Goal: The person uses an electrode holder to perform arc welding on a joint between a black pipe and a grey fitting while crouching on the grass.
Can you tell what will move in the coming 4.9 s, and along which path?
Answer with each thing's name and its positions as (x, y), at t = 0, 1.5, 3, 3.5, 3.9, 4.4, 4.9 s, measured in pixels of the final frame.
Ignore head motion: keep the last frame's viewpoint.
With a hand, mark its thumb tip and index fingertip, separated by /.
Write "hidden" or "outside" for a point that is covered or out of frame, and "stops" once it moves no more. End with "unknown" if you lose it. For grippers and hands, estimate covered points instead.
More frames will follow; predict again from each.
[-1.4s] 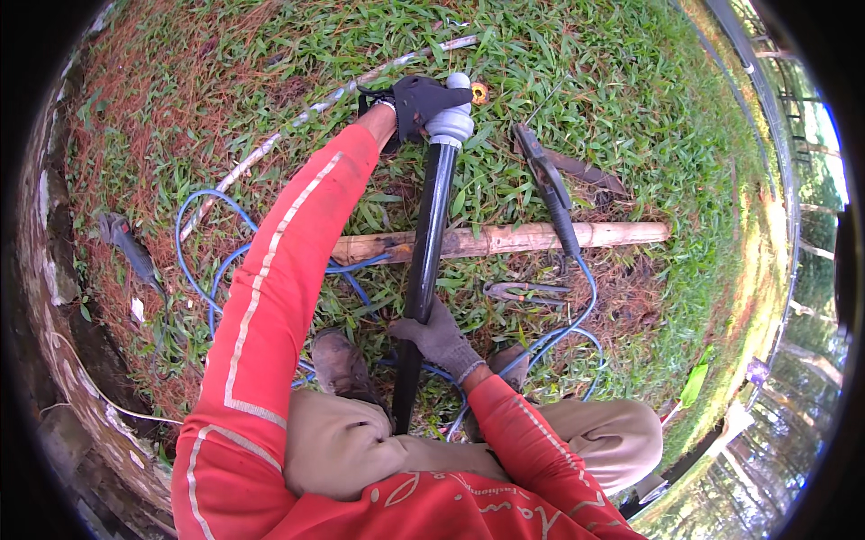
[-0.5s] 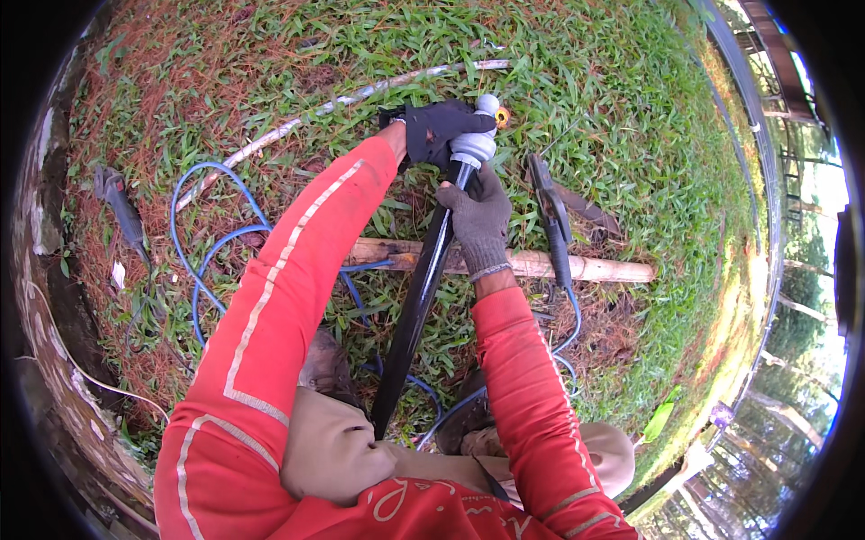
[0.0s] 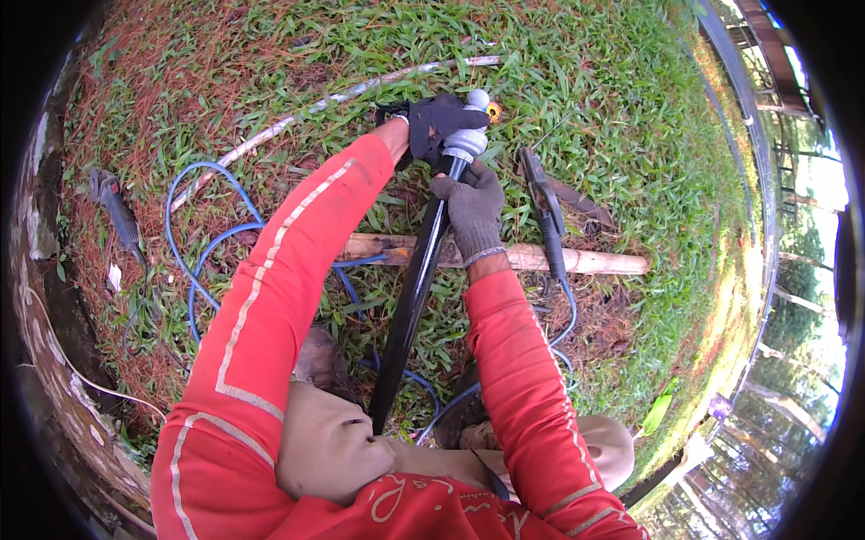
black electrode holder with welding rod: (543, 202) (593, 242) (569, 312) (563, 308) (565, 310) (560, 310) (554, 366)
right hand: (436, 179)/(458, 161) (577, 315)/(642, 292) (563, 386)/(631, 344) (562, 382)/(627, 340) (565, 382)/(629, 340) (562, 383)/(625, 340) (563, 430)/(618, 383)

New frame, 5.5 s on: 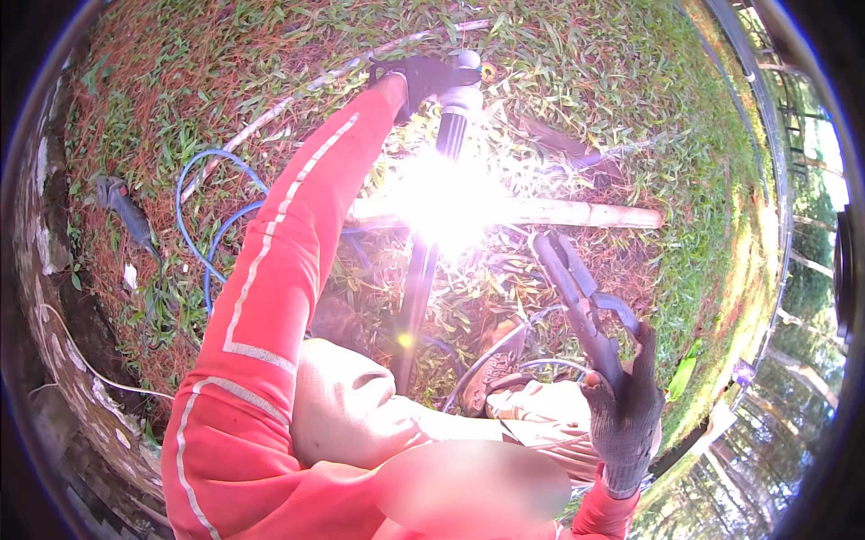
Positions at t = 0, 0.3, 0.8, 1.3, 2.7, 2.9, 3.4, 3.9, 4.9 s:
black electrode holder with welding rod: (581, 305) (576, 309) (596, 252) (584, 254) (592, 266) (583, 266) (571, 264) (570, 264) (542, 274)
right hand: (589, 371)/(644, 323) (589, 373)/(645, 325) (594, 326)/(652, 286) (585, 322)/(653, 281) (583, 337)/(646, 300) (577, 338)/(642, 299) (571, 334)/(637, 296) (568, 333)/(636, 296) (562, 336)/(628, 292)

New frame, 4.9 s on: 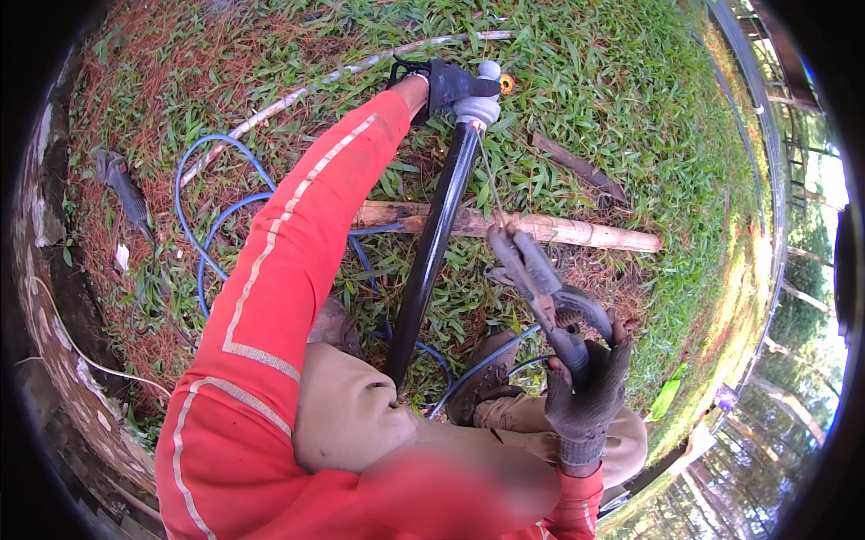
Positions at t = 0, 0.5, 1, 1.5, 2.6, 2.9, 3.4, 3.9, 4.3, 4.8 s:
black electrode holder with welding rod: (543, 294) (530, 308) (602, 294) (612, 282) (577, 288) (575, 286) (575, 287) (572, 283) (585, 283) (585, 280)
right hand: (558, 356)/(625, 318) (562, 355)/(617, 318) (582, 353)/(587, 335) (594, 365)/(587, 334) (555, 369)/(597, 333) (554, 366)/(592, 332) (553, 362)/(594, 330) (552, 362)/(592, 327) (557, 360)/(590, 335) (563, 357)/(591, 328)

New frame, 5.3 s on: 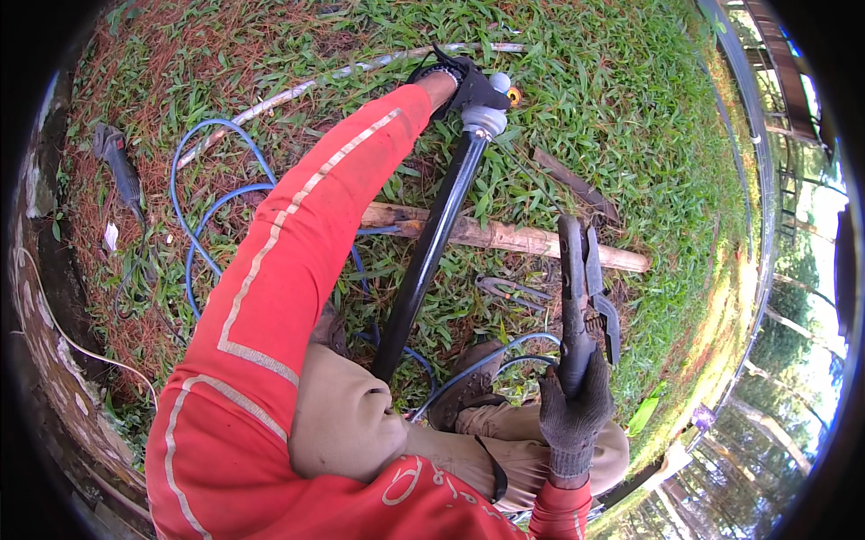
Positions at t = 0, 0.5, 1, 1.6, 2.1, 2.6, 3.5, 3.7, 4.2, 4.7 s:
black electrode holder with welding rod: (578, 297) (608, 302) (665, 309) (551, 283) (541, 278) (535, 275) stops
grey ball-topped fitting: (487, 115) (486, 115) (480, 114) (458, 100) (458, 99) (453, 97) (457, 98) (459, 99) (453, 96) (452, 96)
left hand: (504, 104)/(475, 98) (503, 104)/(473, 99) (502, 108)/(477, 100) (489, 100)/(456, 87) (482, 99)/(459, 88) (475, 92)/(452, 83) (480, 97)/(453, 89) (476, 91)/(452, 88) (482, 93)/(451, 82) (479, 91)/(449, 81)
right hand: (554, 370)/(578, 348) (575, 384)/(604, 354) (638, 353)/(657, 335) (540, 316)/(550, 313) (525, 316)/(537, 316) (519, 314)/(530, 314) stops

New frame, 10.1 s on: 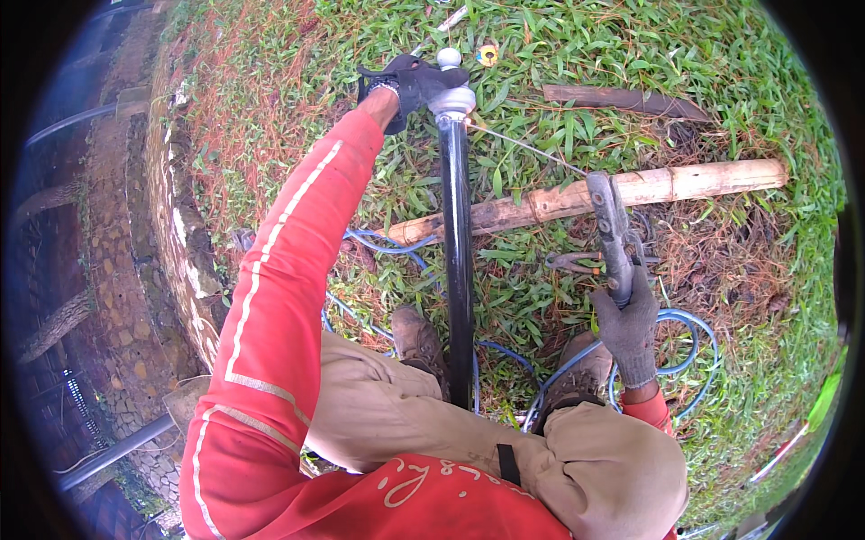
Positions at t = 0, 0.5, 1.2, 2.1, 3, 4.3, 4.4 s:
black electrode holder with welding rod: (611, 236) (615, 235) (607, 232) (617, 234) (642, 235) (366, 221) (361, 221)
grey ball-topped fitting: (451, 94) (459, 94) (452, 93) (458, 93) (457, 94) (338, 141) (338, 141)
left hand: (465, 76)/(454, 84) (463, 76)/(449, 84) (459, 77)/(449, 80) (469, 78)/(456, 80) (468, 76)/(449, 83) (345, 241)/(344, 222) (340, 236)/(328, 222)
right hand: (602, 289)/(617, 287) (601, 288)/(615, 282) (600, 285)/(614, 278) (602, 287)/(619, 277) (615, 291)/(631, 284) (351, 294)/(317, 223) (353, 293)/(319, 223)

